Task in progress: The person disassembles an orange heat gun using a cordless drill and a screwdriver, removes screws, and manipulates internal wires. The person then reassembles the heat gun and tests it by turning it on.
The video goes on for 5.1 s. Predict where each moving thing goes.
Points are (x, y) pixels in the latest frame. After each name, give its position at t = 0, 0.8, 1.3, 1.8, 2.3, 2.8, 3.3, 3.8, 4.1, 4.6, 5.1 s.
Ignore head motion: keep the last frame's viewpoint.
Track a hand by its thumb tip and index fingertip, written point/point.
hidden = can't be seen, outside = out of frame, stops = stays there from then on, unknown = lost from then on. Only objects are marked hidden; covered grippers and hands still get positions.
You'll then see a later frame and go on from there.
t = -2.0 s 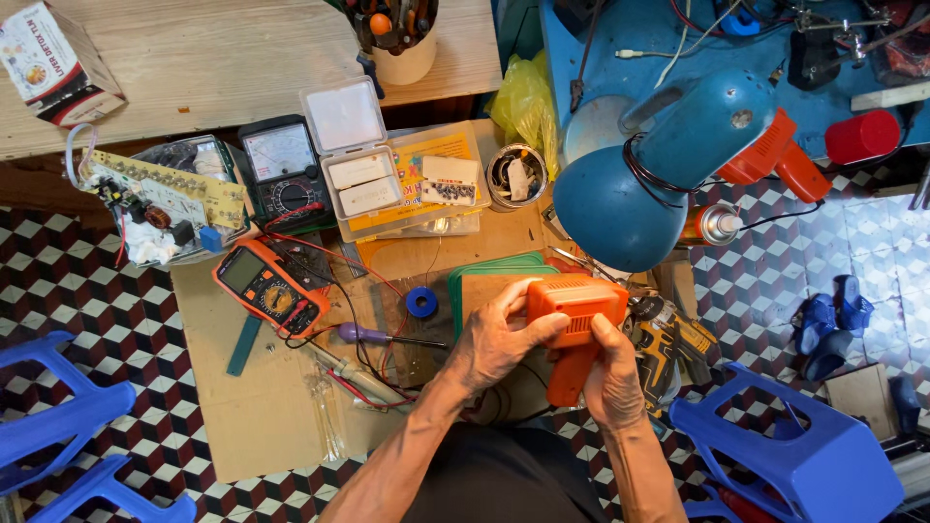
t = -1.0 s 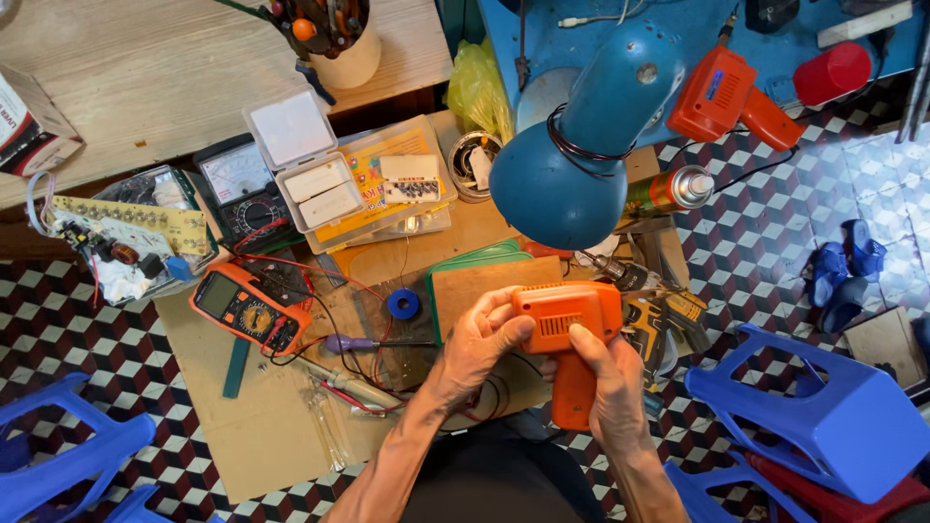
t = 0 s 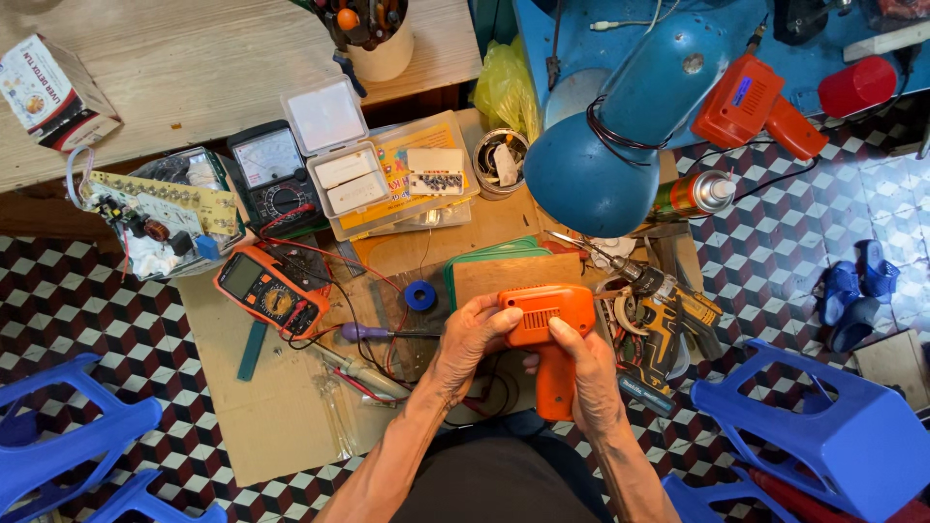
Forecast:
orange heat gun: (549, 323) (303, 404) (299, 451) (366, 390) (495, 351) (522, 336) (512, 326) stops
purple-handled screwdriver: (388, 334) (388, 334) (391, 342) (472, 394) (600, 412) (616, 377) (563, 307) (562, 302) (560, 304) (559, 307) (643, 365)
left hand: (510, 313)/(513, 295) (266, 425)/(247, 393) (327, 474)/(271, 445) (379, 422)/(346, 374) (510, 369)/(485, 324) (539, 369)/(545, 342) (545, 377)/(559, 353) (541, 401)/(521, 378) (521, 367)/(518, 347) (526, 355)/(525, 344) (526, 358)/(527, 339)
right hand: (560, 324)/(539, 318) (431, 383)/(425, 379) (391, 331)/(382, 344) (459, 392)/(450, 388) (608, 433)/(598, 395) (625, 384)/(603, 373) (551, 311)/(552, 314) (540, 309)/(552, 315) (541, 310)/(548, 315) (546, 311)/(549, 319) (660, 384)/(648, 355)

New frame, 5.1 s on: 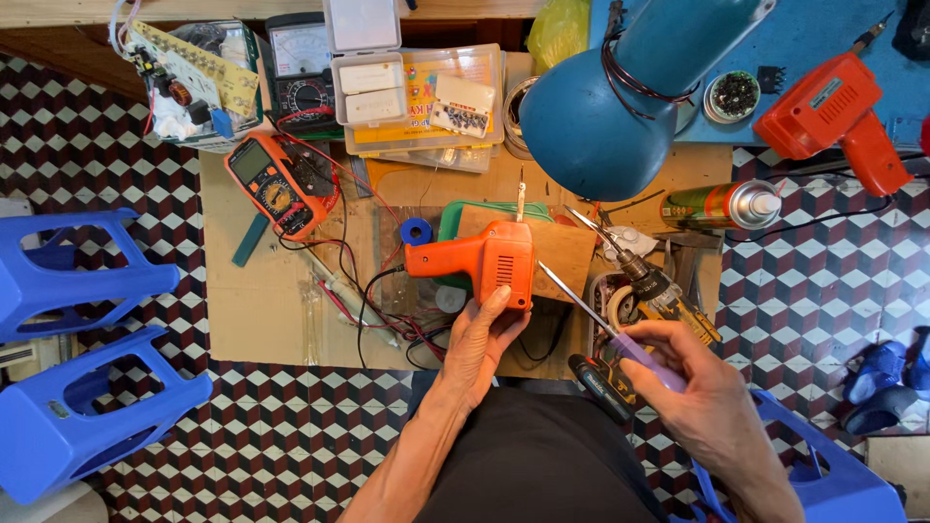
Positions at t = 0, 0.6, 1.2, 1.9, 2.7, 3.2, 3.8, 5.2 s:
orange heat gun: (496, 261) (482, 265) (473, 270) (470, 275) (477, 270) (522, 282) (557, 308) (521, 283)
purple-handled screwdriver: (619, 341) (606, 338) (582, 333) (557, 307) (663, 301) (655, 393) (565, 301) (584, 342)
left hand: (497, 294)/(510, 281) (500, 300)/(505, 286) (497, 302)/(503, 288) (493, 302)/(500, 290) (488, 299)/(500, 284) (503, 301)/(515, 286) (528, 321)/(533, 310) (514, 308)/(509, 294)
right hand: (628, 366)/(630, 336) (629, 358)/(650, 346) (591, 358)/(605, 332) (532, 312)/(555, 276) (699, 307)/(711, 291) (634, 381)/(628, 372) (554, 299)/(560, 296) (578, 346)/(592, 338)

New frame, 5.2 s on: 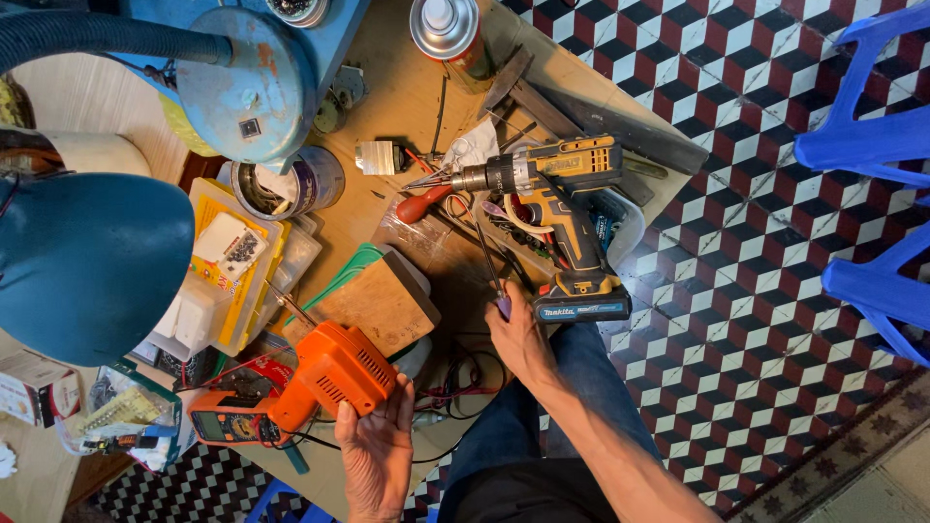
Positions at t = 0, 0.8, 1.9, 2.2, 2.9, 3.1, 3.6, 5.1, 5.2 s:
orange heat gun: (339, 370) (337, 372) outside outside (333, 501) (323, 511) (314, 520) stops
purple-handled screwdriver: (498, 291) (544, 325) (501, 313) stops
stack of green-lidded containers topped with a wooden board: (372, 309) (372, 309) (372, 309) (372, 309) (372, 309) (372, 309) (372, 309) (274, 485) (269, 493)
left hand: (342, 402)/(364, 369) (347, 401)/(373, 368) outside/(347, 510) outside/(341, 503) (348, 480)/(368, 458) (346, 496)/(367, 473) (253, 412)/(267, 379) (247, 520)/(270, 470) outside/(261, 472)
right hand: (492, 305)/(497, 282) (533, 341)/(538, 326) (493, 423)/(476, 395) (568, 412)/(558, 380) (526, 454)/(525, 421) (509, 478)/(504, 441) (374, 320)/(392, 277) outside/(242, 413) outside/(231, 420)

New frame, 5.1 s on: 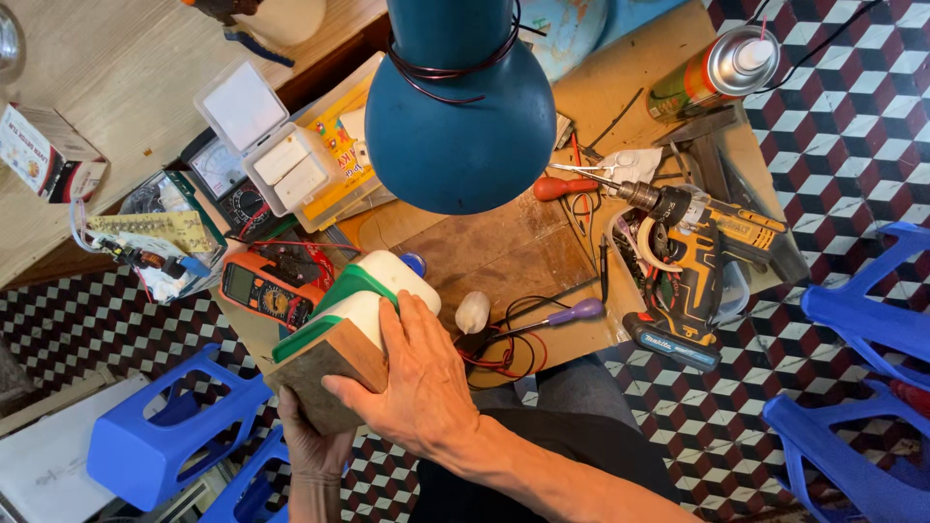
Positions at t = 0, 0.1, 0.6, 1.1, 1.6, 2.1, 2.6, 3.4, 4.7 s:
purple-handled screwdriver: (552, 320) (552, 320) (552, 320) (552, 320) (548, 343) (571, 347) (566, 341) (573, 346) (559, 341)
stack of green-lidded containers topped with a wooden board: (334, 370) (335, 376) (408, 293) (441, 319) (418, 311) stops
tangled red and black test leads: (501, 353) (501, 353) (501, 353) (501, 353) (488, 376) (477, 391) (460, 392) (458, 392) (409, 405)
left hand: (285, 388)/(309, 354) (282, 388)/(308, 352) (360, 295)/(384, 270) (406, 313)/(420, 289) (461, 402)/(446, 385) (445, 404)/(437, 395) (432, 404)/(422, 397) (452, 402)/(444, 394) (508, 376)/(504, 366)
right hand: (336, 389)/(392, 300) (329, 390)/(386, 300) (451, 263)/(448, 246) (494, 282)/(492, 271) (518, 371)/(527, 352) (547, 372)/(546, 355) (547, 366)/(550, 346) (546, 364)/(556, 348) (556, 362)/(557, 332)

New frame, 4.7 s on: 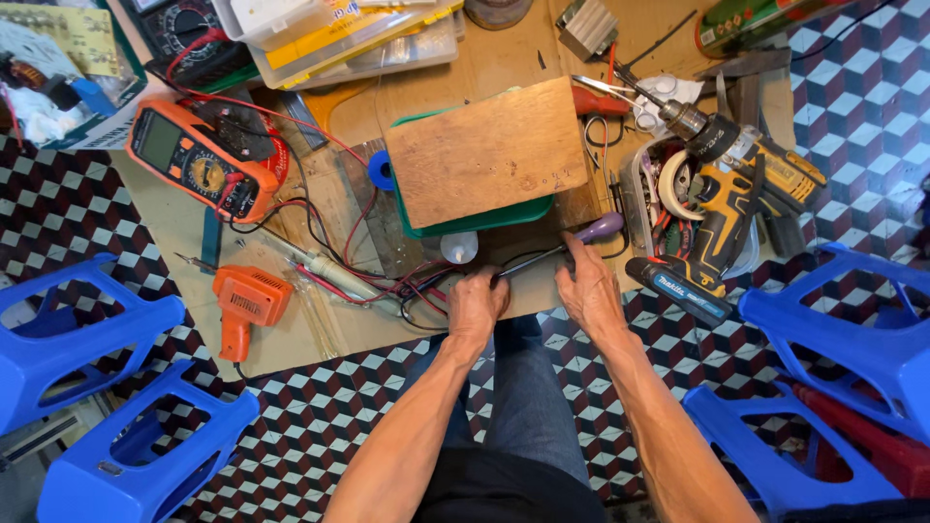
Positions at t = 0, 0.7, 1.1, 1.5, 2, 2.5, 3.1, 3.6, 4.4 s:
orange heat gun: (248, 299) (248, 299) (248, 299) (286, 275) (287, 281) (277, 286) (246, 317) (175, 354) (169, 346)
purple-handled screwdriver: (568, 244) (520, 241) stops
left hand: (502, 280)/(497, 271) (383, 328)/(402, 321) (322, 316)/(343, 307) (316, 278)/(348, 262) (309, 279)/(349, 263) (294, 287)/(337, 270) (257, 322)/(299, 302) (223, 359)/(241, 335) (230, 351)/(256, 320)
right hand: (561, 266)/(566, 235) (412, 332)/(404, 313) (377, 329)/(378, 327) (383, 329)/(389, 330) (392, 314)/(400, 314) (404, 313)/(412, 315) (415, 308)/(422, 310) (267, 326)/(275, 323) (276, 333)/(291, 327)

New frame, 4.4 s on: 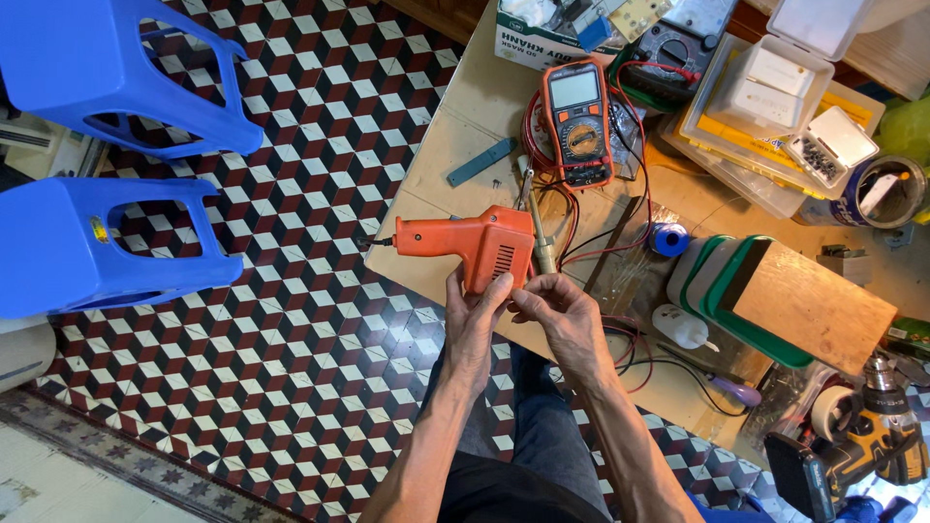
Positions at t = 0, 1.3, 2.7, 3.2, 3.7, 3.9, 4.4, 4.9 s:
orange heat gun: (488, 245) (430, 223) (846, 284) (805, 280) (812, 281) (828, 279) (898, 286) (900, 288)
left hand: (502, 282)/(477, 259) (442, 268)/(431, 250) (819, 304)/(771, 292) (545, 298)/(550, 254) (540, 439)/(483, 423) (722, 317)/(691, 260) (782, 329)/(818, 233) (785, 329)/(827, 241)
right hand: (520, 294)/(521, 294) (488, 253)/(503, 245) (814, 307)/(804, 303) (799, 307)/(792, 299) (802, 310)/(795, 306) (809, 309)/(800, 304) (843, 328)/(823, 319) (826, 332)/(809, 324)

